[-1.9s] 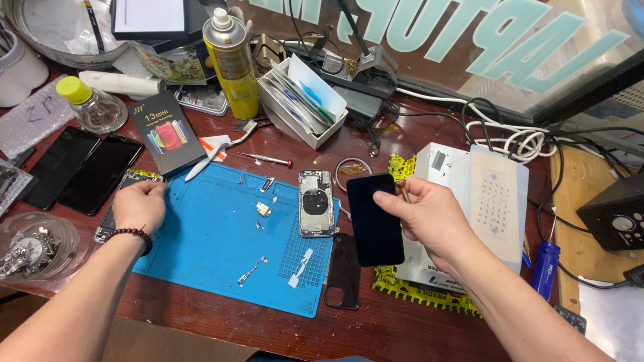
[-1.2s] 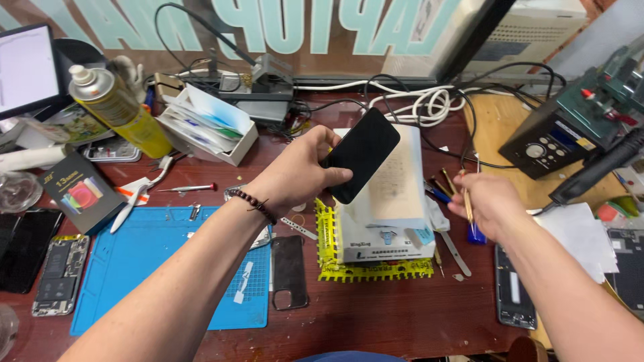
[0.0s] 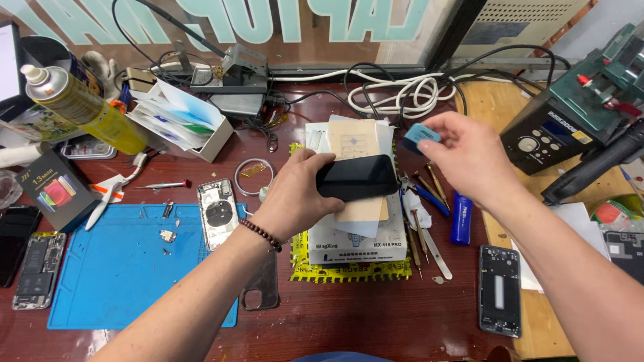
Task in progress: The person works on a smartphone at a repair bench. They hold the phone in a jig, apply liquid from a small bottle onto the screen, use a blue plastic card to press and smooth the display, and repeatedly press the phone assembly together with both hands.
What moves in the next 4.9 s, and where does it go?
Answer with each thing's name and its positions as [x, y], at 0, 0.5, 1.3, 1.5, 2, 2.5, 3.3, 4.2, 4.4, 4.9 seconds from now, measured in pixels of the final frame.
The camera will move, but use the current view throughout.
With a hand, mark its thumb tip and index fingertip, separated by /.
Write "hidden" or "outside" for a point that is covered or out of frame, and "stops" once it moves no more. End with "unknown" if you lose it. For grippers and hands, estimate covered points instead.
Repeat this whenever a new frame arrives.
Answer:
blue pry card: [419, 139] [374, 148] [371, 151] [369, 152] [370, 155] stops
small translucent dropper bottle: [266, 193] [266, 193] [266, 193] [266, 193] [266, 193] [266, 193] [349, 189] [420, 169] [422, 167] [337, 165]
left hand: [340, 209]/[331, 154] [352, 208]/[332, 162] [351, 204]/[333, 174] [350, 206]/[332, 176] [348, 208]/[332, 180] [258, 167]/[250, 141] [347, 177]/[345, 171] [339, 200]/[339, 177] [340, 199]/[340, 173] [333, 184]/[328, 154]
right hand: [420, 146]/[420, 136] [381, 151]/[375, 140] [381, 154]/[376, 146] [380, 154]/[374, 145] [380, 156]/[371, 149] [398, 147]/[401, 104] [343, 215]/[352, 175] [416, 177]/[422, 156] [421, 176]/[427, 157] [346, 183]/[343, 156]

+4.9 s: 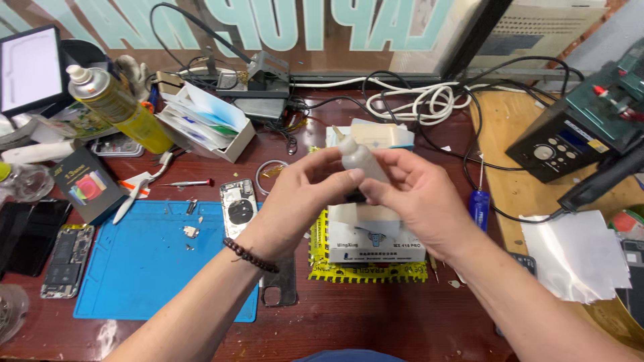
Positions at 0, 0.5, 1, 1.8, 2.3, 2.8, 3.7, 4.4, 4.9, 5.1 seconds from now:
black phone screen: [379, 182] [377, 183] [377, 183] [378, 183] [388, 169] [384, 175] [373, 179] [370, 175] stops
blue pry card: [396, 155] [396, 155] [399, 158] [401, 149] [401, 149] [409, 157] [369, 151] [372, 148] [356, 151] [353, 151]
small translucent dropper bottle: [362, 164] [198, 159] stops
translucent sheet with tan pad: [377, 139] [377, 139] [377, 139] [377, 139] [381, 186] [379, 177] stops
left hand: [356, 183]/[350, 154] [202, 162]/[185, 152] [240, 184]/[233, 176] [364, 201]/[342, 160] [380, 192]/[360, 164] [365, 199]/[367, 155] [366, 203]/[345, 169] [365, 196]/[339, 144] [360, 199]/[336, 156] [360, 198]/[337, 157]
right hand: [368, 183]/[363, 157] [406, 152]/[404, 151] [411, 168]/[407, 132] [427, 172]/[423, 173] [408, 207]/[408, 206] [408, 169]/[409, 139] [376, 158]/[374, 150] [378, 155]/[373, 144] [365, 158]/[363, 149] [359, 156]/[358, 147]

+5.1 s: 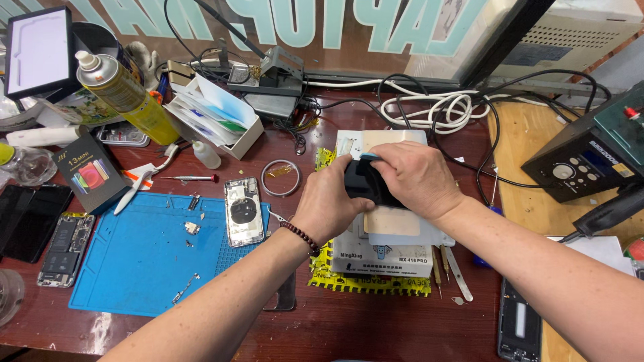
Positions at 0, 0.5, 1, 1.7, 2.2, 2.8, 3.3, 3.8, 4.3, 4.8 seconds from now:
black phone screen: [380, 185] [381, 183] [385, 184] [389, 186] [394, 186] [393, 188] [393, 188] stops
blue pry card: [369, 160] [367, 158] [398, 163] [415, 164] [404, 166] [413, 159] [405, 167] [404, 167] [401, 163] [446, 130]
left hand: [372, 208]/[351, 163] [378, 208]/[356, 159] [377, 206]/[352, 155] [387, 212]/[376, 160] [395, 213]/[385, 170] [385, 216]/[387, 174] [385, 214]/[386, 174] [385, 214]/[379, 176] [379, 211]/[363, 150] [390, 214]/[383, 172]
right hand: [375, 164]/[374, 155] [377, 163]/[375, 152] [404, 168]/[402, 158] [455, 157]/[424, 121] [413, 172]/[404, 157] [413, 164]/[403, 154] [411, 176]/[404, 159] [408, 173]/[402, 156] [408, 170]/[397, 142] [440, 134]/[436, 130]

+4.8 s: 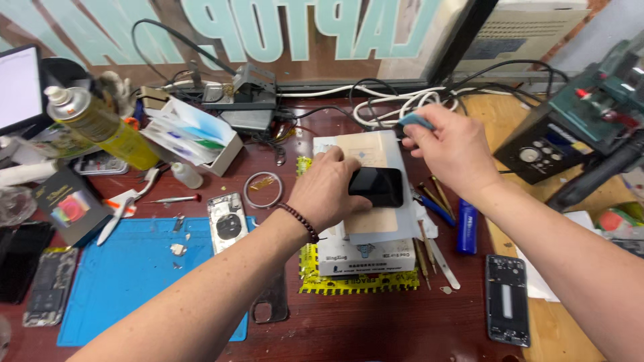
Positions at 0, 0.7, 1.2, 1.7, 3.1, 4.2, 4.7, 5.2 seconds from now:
black phone screen: [366, 187] [361, 171] [370, 185] [374, 193] [374, 193] [359, 192] [373, 189] [372, 181]
blue pry card: [413, 124] [420, 197] [405, 180] [396, 157] [387, 169] [352, 168] [351, 158] [351, 158]
left hand: [370, 209]/[359, 170] [346, 163]/[349, 157] [338, 166]/[338, 175] [345, 186]/[327, 174] [358, 218]/[336, 180] [357, 216]/[337, 176] [350, 210]/[333, 173] [337, 179]/[337, 158]
right hand: [407, 128]/[403, 124] [417, 192]/[413, 195] [399, 183]/[398, 188] [396, 161]/[388, 146] [394, 175]/[387, 159] [362, 173]/[357, 163] [404, 145]/[407, 122] [410, 213]/[408, 204]

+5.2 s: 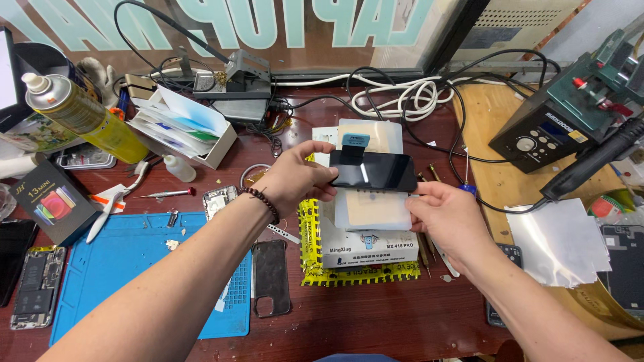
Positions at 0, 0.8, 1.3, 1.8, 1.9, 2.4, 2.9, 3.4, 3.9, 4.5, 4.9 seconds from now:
black phone screen: [372, 171] [375, 171] [370, 172] [365, 172] [365, 173] [365, 173] [365, 173] [365, 173] [362, 170] [355, 163] [352, 165]
blue pry card: [354, 145] [354, 145] [354, 145] [354, 145] [354, 145] [354, 145] [354, 145] [354, 145] [353, 144] [340, 142] [337, 139]
small translucent dropper bottle: [179, 168] [177, 159] [361, 179] [392, 169] [394, 170] [405, 170] [201, 167] [177, 171] [171, 166] stops
left hand: [336, 170]/[334, 149] [196, 169]/[177, 164] [358, 178]/[347, 178] [360, 192]/[335, 146] [359, 192]/[334, 146] [343, 170]/[318, 155] [219, 165]/[196, 149] [182, 176]/[146, 162] [373, 191]/[330, 142] [368, 190]/[332, 145] [367, 196]/[339, 142]
right hand: [408, 203]/[406, 194] [414, 149]/[419, 126] [357, 189]/[368, 162] [385, 176]/[396, 155] [387, 178]/[398, 156] [393, 179]/[403, 162] [356, 164]/[357, 140] [397, 148]/[397, 130] [364, 149]/[361, 139] [351, 149]/[347, 141] [346, 146]/[339, 133]

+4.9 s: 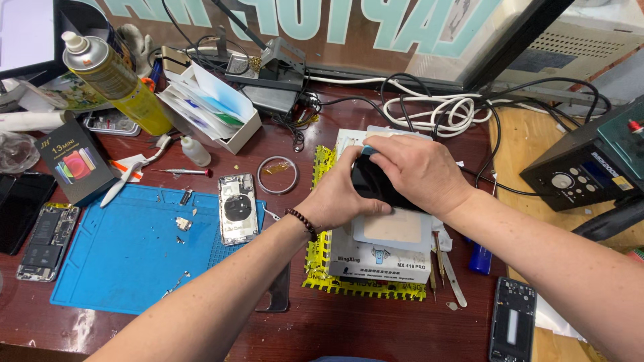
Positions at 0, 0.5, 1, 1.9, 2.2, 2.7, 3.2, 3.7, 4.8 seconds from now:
blue pry card: [368, 153] [368, 154] hidden hidden hidden [386, 153] [387, 150] [386, 154] [376, 144]
right hand: [374, 159]/[370, 144] [385, 166]/[378, 151] [380, 166]/[361, 147] [374, 160]/[364, 142] [385, 164]/[367, 146] [392, 158]/[390, 145] [390, 156]/[387, 144] [390, 159]/[388, 149] [377, 152]/[374, 141]

